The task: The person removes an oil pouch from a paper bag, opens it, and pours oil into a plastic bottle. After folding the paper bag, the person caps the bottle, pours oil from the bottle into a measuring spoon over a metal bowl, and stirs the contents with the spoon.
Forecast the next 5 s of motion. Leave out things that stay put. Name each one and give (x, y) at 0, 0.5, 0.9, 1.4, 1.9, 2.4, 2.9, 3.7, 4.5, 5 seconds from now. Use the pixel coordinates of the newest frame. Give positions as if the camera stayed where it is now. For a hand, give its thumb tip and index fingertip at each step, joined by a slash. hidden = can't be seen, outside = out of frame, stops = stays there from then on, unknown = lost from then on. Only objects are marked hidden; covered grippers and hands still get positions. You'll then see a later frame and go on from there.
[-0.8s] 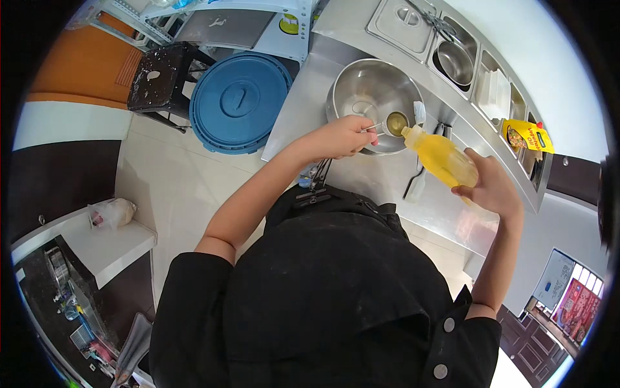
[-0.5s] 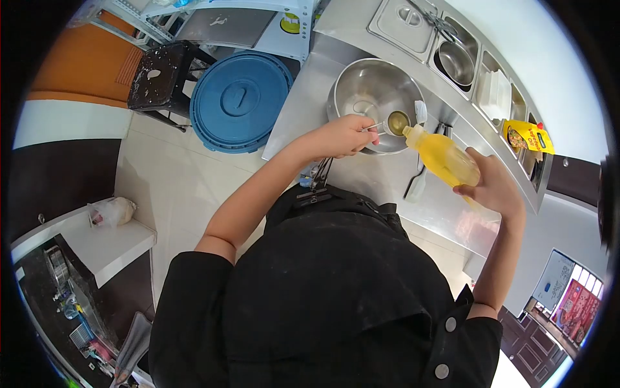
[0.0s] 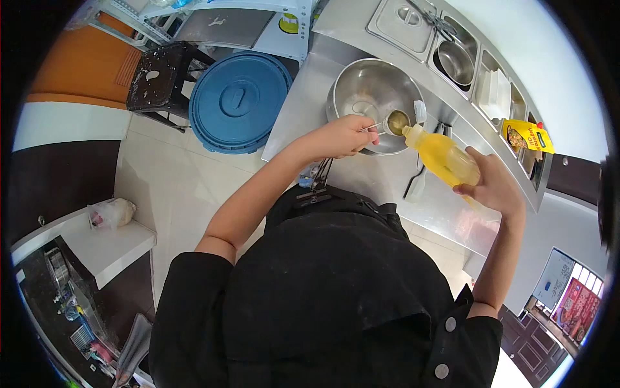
plastic oil bottle with flip cap: (447, 161) (441, 156) (429, 164) (436, 172) (428, 172) (425, 165) (425, 164) (426, 165) (423, 166) (417, 167)
metal measuring spoon set: (378, 126) (376, 119) (379, 116) (365, 103) (370, 118) (371, 123) (368, 124) (369, 125) (370, 119) (376, 110)
left hand: (375, 138)/(376, 146) (374, 132)/(374, 139) (374, 125)/(373, 134) (357, 114)/(353, 108) (367, 115)/(356, 127) (371, 120)/(357, 133) (367, 121)/(354, 134) (369, 122)/(356, 134) (369, 119)/(357, 130) (372, 112)/(360, 125)
right hand: (459, 190)/(461, 165) (451, 189)/(458, 161) (428, 189)/(438, 166) (425, 193)/(439, 178) (424, 192)/(439, 170) (430, 190)/(440, 165) (431, 190)/(441, 166) (434, 188)/(442, 165) (423, 193)/(433, 165) (406, 183)/(424, 167)

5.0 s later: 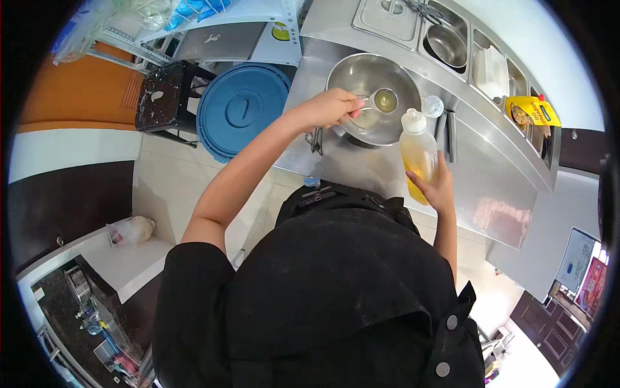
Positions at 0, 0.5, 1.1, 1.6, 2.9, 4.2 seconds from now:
plastic oil bottle with flip cap: (418, 155) (425, 157) (429, 158) (429, 158) (455, 170) (492, 198)
metal measuring spoon set: (366, 103) (359, 96) (358, 95) (356, 95) (342, 109) (360, 130)
left hand: (363, 104)/(353, 119) (354, 98)/(345, 109) (353, 99)/(344, 107) (350, 98)/(342, 104) (326, 115)/(328, 111) (350, 141)/(350, 137)
right hand: (409, 172)/(426, 154) (412, 172)/(430, 157) (415, 172)/(433, 156) (413, 172)/(432, 157) (441, 170)/(459, 161) (495, 189)/(516, 192)

